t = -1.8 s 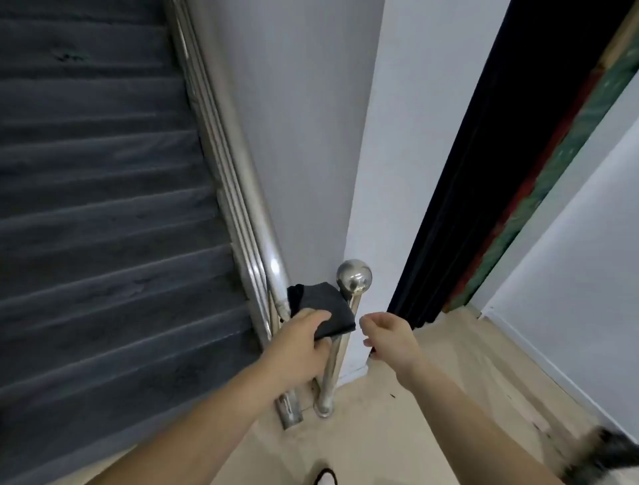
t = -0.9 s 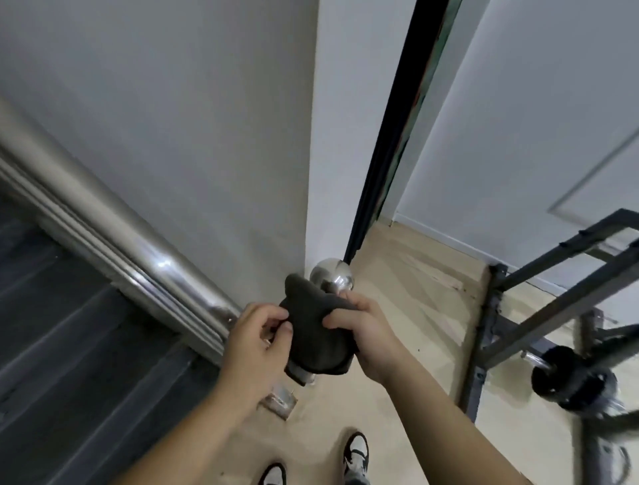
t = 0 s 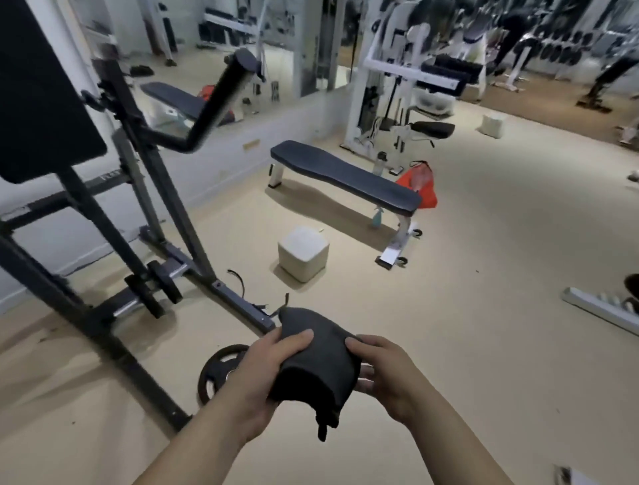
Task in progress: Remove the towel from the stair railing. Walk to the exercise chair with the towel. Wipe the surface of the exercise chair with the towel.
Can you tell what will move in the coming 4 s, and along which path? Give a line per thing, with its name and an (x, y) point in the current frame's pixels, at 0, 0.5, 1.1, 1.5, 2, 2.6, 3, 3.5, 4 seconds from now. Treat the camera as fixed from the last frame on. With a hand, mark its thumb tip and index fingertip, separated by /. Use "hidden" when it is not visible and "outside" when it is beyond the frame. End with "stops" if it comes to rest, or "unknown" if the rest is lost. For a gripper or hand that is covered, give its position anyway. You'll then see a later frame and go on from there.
dark gray towel: (316, 365) (378, 207) (404, 143) (361, 102) (338, 84) (329, 87) (309, 108) (290, 148) (289, 143)
left hand: (314, 335)/(319, 331) (396, 193)/(387, 200) (397, 134)/(398, 133) (370, 105)/(359, 94) (332, 75)/(333, 78) (333, 83)/(332, 82) (303, 105)/(304, 105) (282, 149)/(282, 151) (277, 152)/(280, 151)
right hand: (346, 346)/(341, 348) (391, 191)/(387, 207) (407, 135)/(403, 142) (360, 93)/(357, 101) (339, 79)/(338, 84) (325, 83)/(325, 93) (312, 107)/(312, 111) (289, 153)/(290, 154) (286, 147)/(286, 143)

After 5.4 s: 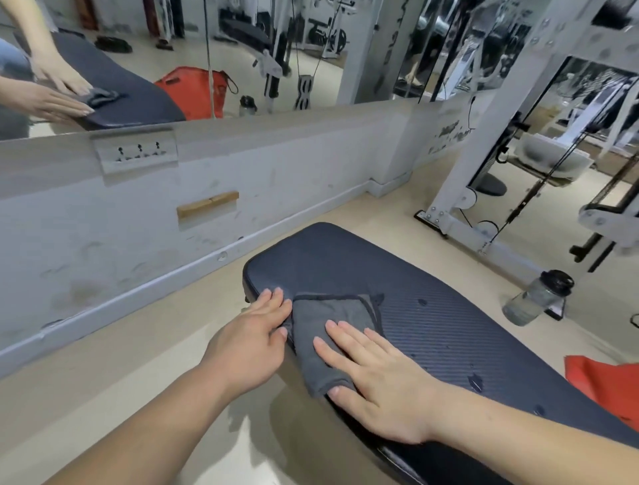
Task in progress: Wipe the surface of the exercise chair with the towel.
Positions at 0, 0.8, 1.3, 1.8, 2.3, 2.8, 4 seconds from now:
dark gray towel: (332, 335) (400, 387) (440, 296) (407, 375) (415, 337) (412, 367) (479, 353)
left hand: (280, 323)/(293, 292) (351, 415)/(371, 333) (367, 392)/(371, 346) (336, 390)/(361, 341) (372, 398)/(389, 331) (412, 404)/(412, 354) (521, 384)/(487, 340)
right hand: (335, 387)/(317, 335) (380, 434)/(372, 375) (416, 314)/(420, 288) (398, 435)/(385, 373) (392, 369)/(387, 327) (569, 419)/(549, 398) (633, 440)/(599, 431)

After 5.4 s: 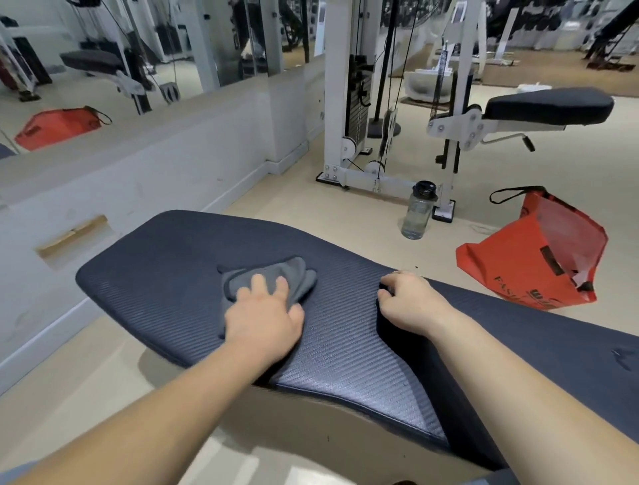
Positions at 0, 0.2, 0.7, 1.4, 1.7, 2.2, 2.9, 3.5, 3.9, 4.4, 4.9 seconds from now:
dark gray towel: (267, 286) (316, 321) (228, 305) (317, 290) (353, 296) (492, 364) (422, 316) (355, 295) (467, 356) (494, 331) (569, 363)
left hand: (296, 302)/(282, 276) (310, 344)/(325, 313) (238, 329)/(240, 296) (339, 307)/(335, 289) (391, 312)/(365, 299) (513, 401)/(519, 359) (433, 339)/(430, 313) (380, 318)/(366, 292) (501, 389)/(484, 354) (538, 364)/(510, 327) (599, 396)/(576, 355)
right hand: (383, 291)/(383, 302) (357, 277)/(355, 287) (282, 278)/(286, 283) (467, 324)/(466, 318) (495, 333)/(488, 335) (547, 333)/(524, 314) (511, 330)/(498, 327) (479, 330)/(470, 332) (528, 352)/(511, 348) outside/(638, 368) outside

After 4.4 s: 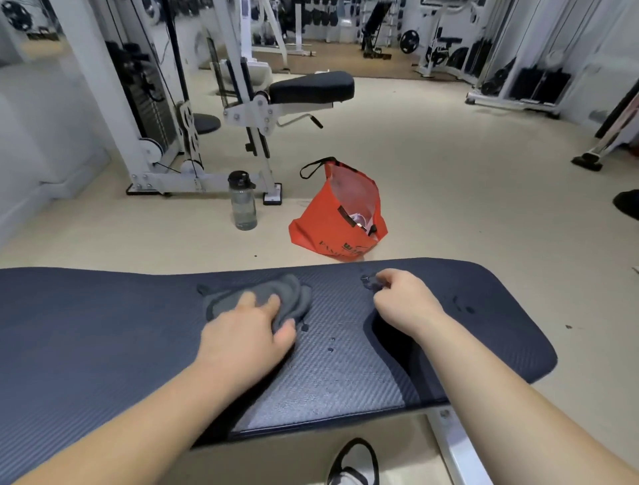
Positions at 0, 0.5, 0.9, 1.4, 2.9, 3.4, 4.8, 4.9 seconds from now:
dark gray towel: (260, 303) (317, 306) (341, 326) (367, 273) (371, 334) (452, 286) (501, 297) (450, 294)
left hand: (294, 318)/(278, 293) (333, 325)/(326, 296) (360, 361)/(354, 312) (396, 297)/(388, 271) (321, 339)/(335, 336) (343, 341)/(350, 338) (357, 350)/(376, 339) (349, 356)/(370, 343)
right hand: (388, 299)/(368, 286) (413, 291)/(392, 278) (400, 287)/(379, 272) (440, 286)/(421, 266) (340, 370)/(345, 324) (420, 298)/(435, 276) (470, 299)/(474, 286) (427, 300)/(427, 292)

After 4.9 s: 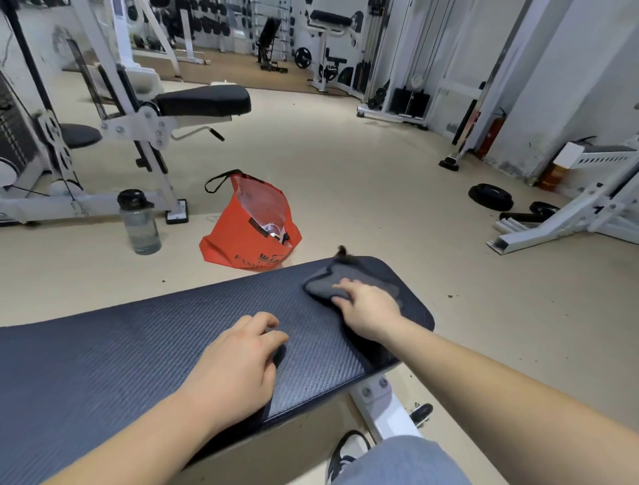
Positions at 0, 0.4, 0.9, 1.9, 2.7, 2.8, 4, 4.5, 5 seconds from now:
dark gray towel: (351, 286) (291, 297) (331, 307) (391, 287) (334, 281) (323, 283) (191, 372) (166, 363) (102, 339)
left hand: (265, 361)/(285, 344) (238, 360)/(257, 310) (246, 351)/(263, 319) (234, 347)/(253, 323) (188, 354)/(213, 339) (177, 351)/(202, 343) (127, 372)/(153, 365) (226, 390)/(228, 340) (187, 337)/(169, 305)
right hand: (333, 295)/(334, 288) (310, 267)/(293, 272) (307, 323)/(309, 294) (369, 292)/(379, 274) (300, 279)/(318, 261) (286, 279)/(308, 263) (119, 438)/(143, 370) (215, 313)/(210, 323) (223, 298)/(217, 306)

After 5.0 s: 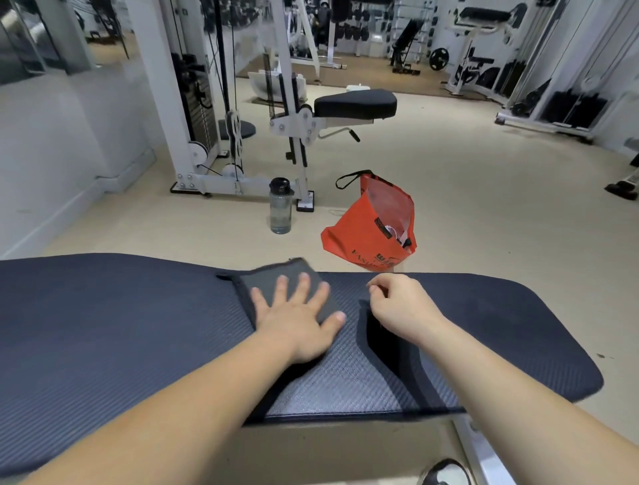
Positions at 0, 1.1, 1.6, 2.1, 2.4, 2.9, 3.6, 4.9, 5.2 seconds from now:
dark gray towel: (280, 295) (172, 351) (297, 298) (160, 367) (15, 380) (37, 400) (112, 304) outside outside
left hand: (343, 313)/(325, 281) (214, 363)/(214, 327) (322, 321)/(330, 301) (177, 396)/(196, 351) (70, 389)/(75, 349) outside outside outside outside
right hand: (376, 288)/(367, 293) (264, 291)/(259, 297) (324, 261)/(317, 244) (216, 288)/(214, 289) (146, 321)/(151, 316) (26, 412)/(45, 356) (55, 337)/(107, 282) outside outside

